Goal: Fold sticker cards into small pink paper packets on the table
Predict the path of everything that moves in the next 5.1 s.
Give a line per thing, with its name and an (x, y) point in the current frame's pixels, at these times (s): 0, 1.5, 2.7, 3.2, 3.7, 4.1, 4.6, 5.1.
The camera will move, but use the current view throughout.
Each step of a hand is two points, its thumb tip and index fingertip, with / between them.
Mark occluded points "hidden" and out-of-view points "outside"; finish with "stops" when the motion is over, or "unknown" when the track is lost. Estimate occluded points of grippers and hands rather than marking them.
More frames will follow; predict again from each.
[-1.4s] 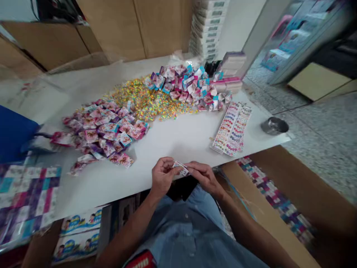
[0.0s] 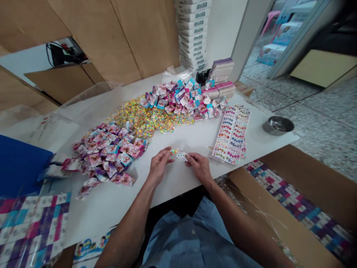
folded white sticker card: (182, 156) (192, 159) (186, 173) (186, 174) hidden hidden hidden hidden
small clear bag of colorful beads: (173, 152) (189, 158) (185, 179) (185, 178) (182, 178) hidden hidden hidden
blue and pink paper packet: hidden (194, 107) (177, 178) (181, 178) (181, 177) (179, 178) (173, 180) (172, 177)
left hand: (169, 152)/(172, 151) (198, 109)/(195, 107) (172, 170)/(178, 176) (187, 183)/(189, 176) (183, 183)/(186, 177) (181, 186)/(183, 183) (178, 187)/(179, 185) (174, 187)/(178, 182)
right hand: (186, 155)/(185, 156) (193, 161)/(190, 163) (185, 175)/(187, 175) (187, 173)/(190, 171) (184, 176)/(184, 173) (182, 178)/(179, 179) (175, 178)/(173, 181) (179, 183)/(172, 181)

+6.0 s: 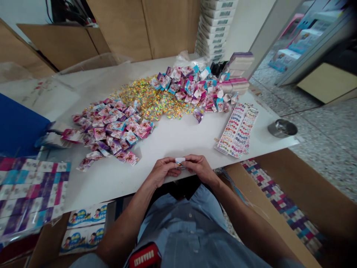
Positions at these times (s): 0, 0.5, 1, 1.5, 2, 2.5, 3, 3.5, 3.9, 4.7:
blue and pink paper packet: (180, 162) (180, 163) (180, 164) (181, 165) (139, 137) hidden hidden hidden hidden hidden
folded white sticker card: hidden hidden hidden hidden hidden hidden (239, 122) (239, 122) (237, 124) (197, 168)
left hand: (180, 165)/(179, 162) (179, 166)/(180, 163) (178, 167)/(181, 164) (176, 172)/(182, 168) (137, 142)/(134, 138) (167, 157)/(166, 153) (168, 156)/(169, 156) (170, 156)/(171, 156) (170, 156)/(170, 157) (188, 166)/(200, 182)
right hand: (182, 163)/(179, 162) (184, 166)/(181, 162) (185, 166)/(181, 164) (187, 172)/(180, 169) (191, 157)/(188, 153) (199, 123)/(206, 116) (232, 123)/(235, 116) (232, 124)/(232, 120) (234, 120)/(232, 121) (201, 162)/(201, 164)

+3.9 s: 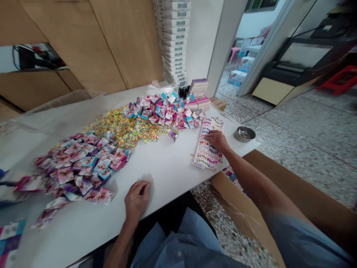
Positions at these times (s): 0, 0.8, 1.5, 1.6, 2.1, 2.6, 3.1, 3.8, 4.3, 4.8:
folded white sticker card: (208, 139) (168, 196) (148, 209) (147, 212) (153, 220) (155, 198) (173, 168) (175, 153) (183, 156) (183, 159)
small clear bag of colorful beads: hidden hidden hidden hidden hidden hidden (156, 141) (172, 158) (179, 159) (178, 163)
left hand: (149, 184)/(150, 184) (164, 193)/(181, 207) (156, 214)/(160, 210) (154, 216)/(155, 212) (161, 212)/(154, 208) (160, 192)/(154, 188) (156, 143)/(155, 140) (171, 157)/(172, 162) (176, 154)/(177, 156) (173, 139)/(173, 140)
right hand: (206, 135)/(205, 136) (176, 186)/(177, 188) (159, 195)/(163, 193) (158, 196)/(161, 194) (166, 207)/(166, 207) (164, 192)/(163, 192) (177, 168)/(175, 170) (178, 155)/(175, 155) (182, 159)/(180, 160) (183, 163)/(181, 164)

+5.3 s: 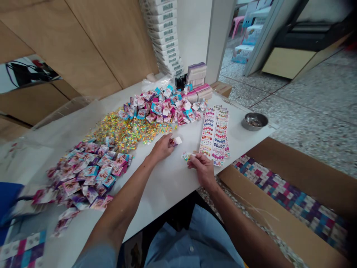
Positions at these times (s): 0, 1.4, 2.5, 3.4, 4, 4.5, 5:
folded white sticker card: (189, 156) (171, 180) hidden hidden hidden hidden hidden
small clear bag of colorful beads: (186, 157) (169, 183) hidden hidden hidden hidden hidden
purple and pink paper packet: (175, 141) (170, 183) (165, 189) (164, 192) (166, 195) (165, 194) hidden
left hand: (173, 147)/(174, 137) (172, 190)/(167, 178) (160, 201)/(165, 192) (159, 202)/(163, 194) (160, 205)/(164, 198) (159, 204)/(164, 200) (80, 178)/(80, 180)
right hand: (190, 156)/(190, 156) (171, 181)/(171, 183) (163, 193)/(164, 186) (165, 199)/(160, 198) (168, 201)/(161, 199) (169, 203)/(160, 200) (205, 137)/(208, 124)

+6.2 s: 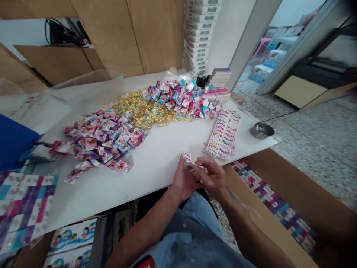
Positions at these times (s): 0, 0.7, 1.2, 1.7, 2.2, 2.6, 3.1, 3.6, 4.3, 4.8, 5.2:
folded white sticker card: (187, 159) (175, 158) (170, 163) (182, 175) (179, 173) (177, 169) (181, 155) (185, 150) (188, 145) stops
small clear bag of colorful beads: hidden hidden hidden hidden hidden hidden hidden (164, 132) (187, 145) stops
pink paper packet: hidden hidden hidden hidden hidden hidden hidden hidden hidden (195, 110) (186, 119)
left hand: (184, 156)/(200, 163) (171, 158)/(182, 163) (174, 162)/(178, 169) (179, 178)/(186, 186) (179, 177)/(179, 175) (178, 169)/(176, 168) (159, 124)/(158, 125) (166, 134)/(164, 135) (186, 147)/(184, 148) (200, 112)/(199, 111) (187, 118)/(183, 122)
right hand: (196, 167)/(197, 162) (179, 176)/(174, 175) (179, 181)/(175, 181) (184, 164)/(187, 166) (183, 169)/(181, 169) (180, 172)/(177, 167) (184, 154)/(181, 154) (188, 150)/(185, 150) (190, 146)/(187, 145) (190, 144)/(186, 146) (193, 143)/(190, 147)

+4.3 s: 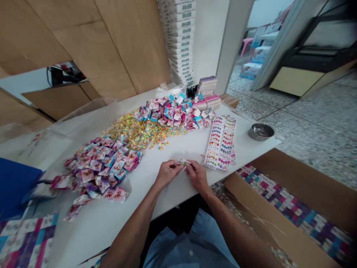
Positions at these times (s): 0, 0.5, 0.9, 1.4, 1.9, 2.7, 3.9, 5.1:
folded white sticker card: (185, 162) (184, 161) (185, 161) (178, 172) (180, 170) (173, 182) (174, 184) hidden
small clear bag of colorful beads: (183, 163) (182, 163) (183, 163) (177, 174) (179, 171) (171, 185) hidden hidden
pink paper packet: hidden (188, 123) (177, 136) (170, 177) (169, 181) (168, 185) stops
left hand: (182, 166)/(182, 166) (193, 124)/(192, 124) (178, 136)/(175, 140) (167, 177)/(169, 178) (172, 186)/(171, 176) (173, 190)/(174, 180) stops
right hand: (186, 163)/(183, 162) (186, 161)/(183, 163) (189, 160)/(187, 164) (179, 171)/(178, 172) (181, 170)/(180, 169) (175, 184)/(172, 184) (174, 182)/(175, 185) (174, 189)/(170, 186)

